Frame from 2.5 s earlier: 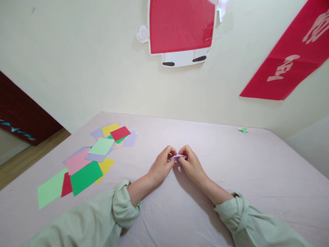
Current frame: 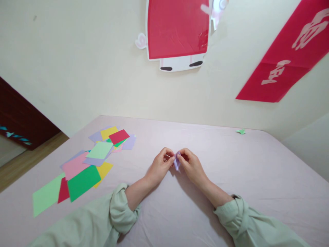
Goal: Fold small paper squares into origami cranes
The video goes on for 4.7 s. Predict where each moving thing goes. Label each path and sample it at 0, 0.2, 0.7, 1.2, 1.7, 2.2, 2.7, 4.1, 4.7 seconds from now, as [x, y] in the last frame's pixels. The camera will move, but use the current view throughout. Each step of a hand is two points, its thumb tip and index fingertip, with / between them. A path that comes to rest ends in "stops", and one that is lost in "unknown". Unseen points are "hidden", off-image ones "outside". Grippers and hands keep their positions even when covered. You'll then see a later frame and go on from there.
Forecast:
lavender folded origami paper: [176, 162] [177, 162] [178, 162] [178, 162] [177, 161] [176, 161] [177, 161] [175, 154] [175, 153]

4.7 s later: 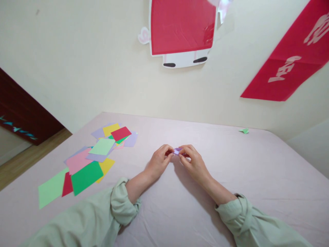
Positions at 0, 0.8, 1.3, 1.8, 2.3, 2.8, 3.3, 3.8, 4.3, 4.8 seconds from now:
left hand: [173, 155]/[175, 154] [175, 154]/[171, 153] [178, 153]/[175, 155] [179, 153]/[174, 154] [176, 152]/[171, 154] [175, 154]/[171, 153] [174, 156]/[172, 152] [174, 153]/[171, 152] stops
right hand: [180, 155]/[179, 158] [181, 155]/[182, 156] [181, 155]/[181, 157] [181, 154]/[180, 155] [179, 156]/[179, 146] [180, 155]/[179, 154] [178, 156]/[178, 157] [179, 156]/[181, 160] stops

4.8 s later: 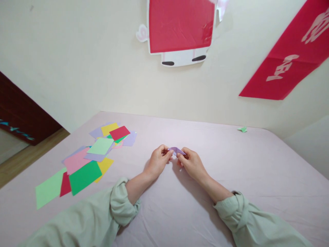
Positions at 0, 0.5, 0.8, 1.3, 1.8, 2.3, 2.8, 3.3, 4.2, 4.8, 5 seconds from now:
lavender folded origami paper: [176, 151] [177, 151] [176, 151] [177, 150] [176, 156] [176, 159] [177, 160] [175, 160] [176, 156] [174, 156] [173, 156]
right hand: [177, 154]/[180, 160] [179, 155]/[180, 159] [179, 154]/[181, 159] [178, 153]/[180, 158] [180, 149]/[180, 151] [176, 153]/[177, 156] [176, 154]/[179, 157] [176, 155]/[178, 158] [177, 153]/[178, 156] [176, 154]/[178, 161] [175, 155]/[177, 162]

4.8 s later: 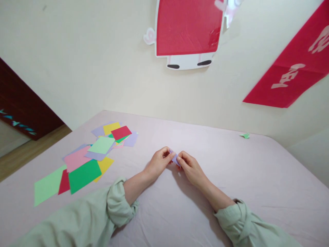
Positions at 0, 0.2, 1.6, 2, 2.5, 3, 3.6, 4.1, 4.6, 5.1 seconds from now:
right hand: [177, 157]/[178, 165] [175, 158]/[178, 166] [175, 157]/[177, 169] [174, 158]/[179, 169] [176, 157]/[179, 167] [180, 159]/[180, 162] [180, 159]/[179, 157] [178, 157]/[181, 158] [178, 157]/[181, 157] [178, 158]/[179, 158]

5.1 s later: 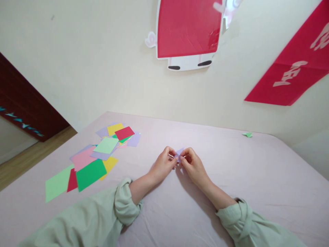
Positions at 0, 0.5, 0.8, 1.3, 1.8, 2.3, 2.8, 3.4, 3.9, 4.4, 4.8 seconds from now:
left hand: [178, 157]/[175, 156] [176, 155]/[175, 151] [176, 156]/[178, 153] [178, 158]/[176, 153] [177, 158]/[176, 153] [176, 157]/[176, 153] [176, 161]/[176, 155] [176, 157]/[174, 156] [176, 158]/[176, 157] [176, 154]/[179, 158] [179, 156]/[180, 159]

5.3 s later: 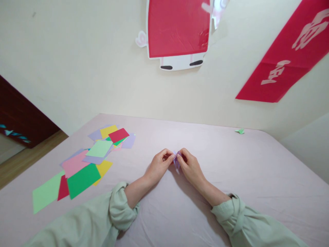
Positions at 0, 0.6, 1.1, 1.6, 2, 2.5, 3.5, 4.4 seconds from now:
right hand: [178, 155]/[179, 161] [177, 155]/[179, 161] [177, 155]/[178, 161] [176, 155]/[178, 159] [178, 153]/[179, 158] [177, 156]/[179, 158] [177, 156]/[179, 159] [181, 156]/[176, 155]

